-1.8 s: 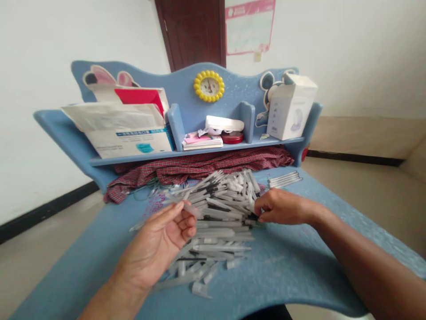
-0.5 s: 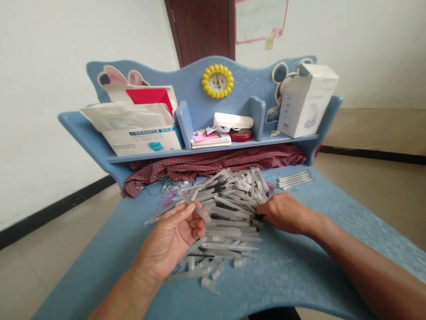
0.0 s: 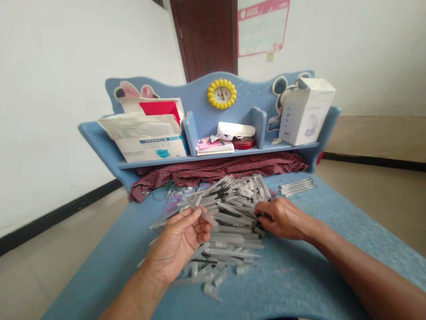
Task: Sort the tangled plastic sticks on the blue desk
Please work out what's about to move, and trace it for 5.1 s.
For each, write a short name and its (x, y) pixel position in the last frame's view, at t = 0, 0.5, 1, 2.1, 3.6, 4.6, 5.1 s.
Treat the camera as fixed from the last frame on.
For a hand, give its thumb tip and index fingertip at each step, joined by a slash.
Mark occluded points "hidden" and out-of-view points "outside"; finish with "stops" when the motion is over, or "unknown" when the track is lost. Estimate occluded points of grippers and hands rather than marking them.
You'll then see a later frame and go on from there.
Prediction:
translucent gray plastic pen barrel: (204, 213) (215, 227) (216, 230) (214, 223) stops
thin pen refill: (257, 216) (244, 226) (238, 230) (236, 236) hidden hidden hidden
left hand: (203, 214)/(205, 212) (217, 227)/(219, 224) (220, 230)/(222, 229) (215, 222)/(215, 219) stops
right hand: (264, 218)/(261, 219) (249, 231)/(245, 230) (240, 235)/(238, 238) (239, 244)/(243, 244) (235, 241)/(241, 247) stops

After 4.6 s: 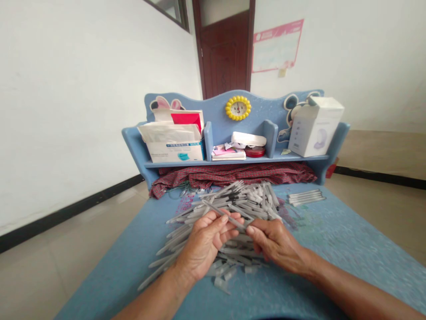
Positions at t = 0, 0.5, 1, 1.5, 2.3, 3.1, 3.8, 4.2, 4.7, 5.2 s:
translucent gray plastic pen barrel: (226, 216) (226, 216) (227, 217) (227, 217) (234, 217) (236, 224) (235, 224) (248, 231) (252, 233) (251, 237)
small translucent pen cap: hidden hidden hidden hidden hidden hidden (275, 216) (272, 218) (268, 224) (263, 227)
left hand: (230, 218)/(229, 214) (231, 218)/(230, 214) (230, 218)/(231, 214) (231, 219)/(232, 215) (229, 214)/(234, 215) (234, 220)/(240, 226) (235, 222)/(240, 229) (242, 236)/(247, 245) (243, 242)/(247, 253) (243, 242)/(248, 255)
right hand: (247, 235)/(252, 245) (246, 236)/(253, 245) (246, 237)/(252, 242) (246, 229)/(248, 249) (289, 220)/(286, 222) (279, 230)/(279, 227) (284, 223)/(284, 227) (279, 220)/(280, 227) (280, 228)/(280, 235) (268, 228)/(268, 232)

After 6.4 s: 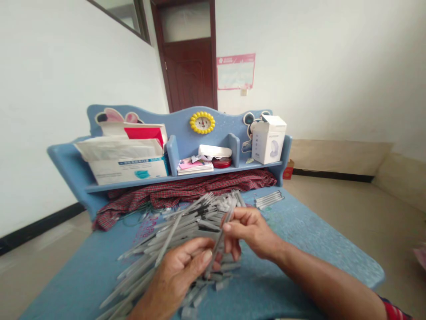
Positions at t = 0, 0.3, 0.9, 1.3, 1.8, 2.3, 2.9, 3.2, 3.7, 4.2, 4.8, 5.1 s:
translucent gray plastic pen barrel: (220, 238) (245, 220) (269, 203) (272, 206) stops
left hand: (213, 253)/(218, 249) (210, 252)/(213, 245) (209, 251)/(211, 245) (208, 251)/(210, 247) (206, 251)/(208, 247) (205, 246)/(209, 248) (192, 237)/(194, 236) (192, 237)/(196, 234) (192, 237)/(196, 237) (195, 238)/(199, 242) (190, 238)/(194, 239) (188, 237)/(192, 240)
right hand: (225, 226)/(224, 233) (258, 199)/(258, 200) (274, 205)/(272, 206) (268, 207)/(267, 208) (241, 212)/(235, 215) (229, 218)/(224, 217) (242, 225)/(241, 222) (250, 230)/(250, 226) (253, 230)/(255, 229) (257, 239)/(254, 236) (236, 232)/(243, 232) (237, 233)/(242, 235)

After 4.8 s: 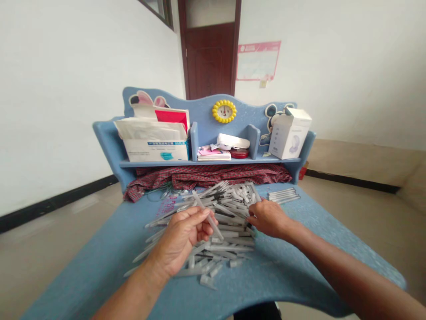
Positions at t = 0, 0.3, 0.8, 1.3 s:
translucent gray plastic pen barrel: (208, 217) (206, 216) (207, 215) (200, 210)
thin pen refill: hidden hidden (264, 213) (271, 226)
left hand: (211, 214)/(214, 215) (209, 212)/(212, 216) (205, 210)/(208, 211) (199, 207)/(203, 208)
right hand: (250, 218)/(255, 219) (250, 218)/(254, 221) (270, 220)/(274, 229) (278, 237)/(277, 248)

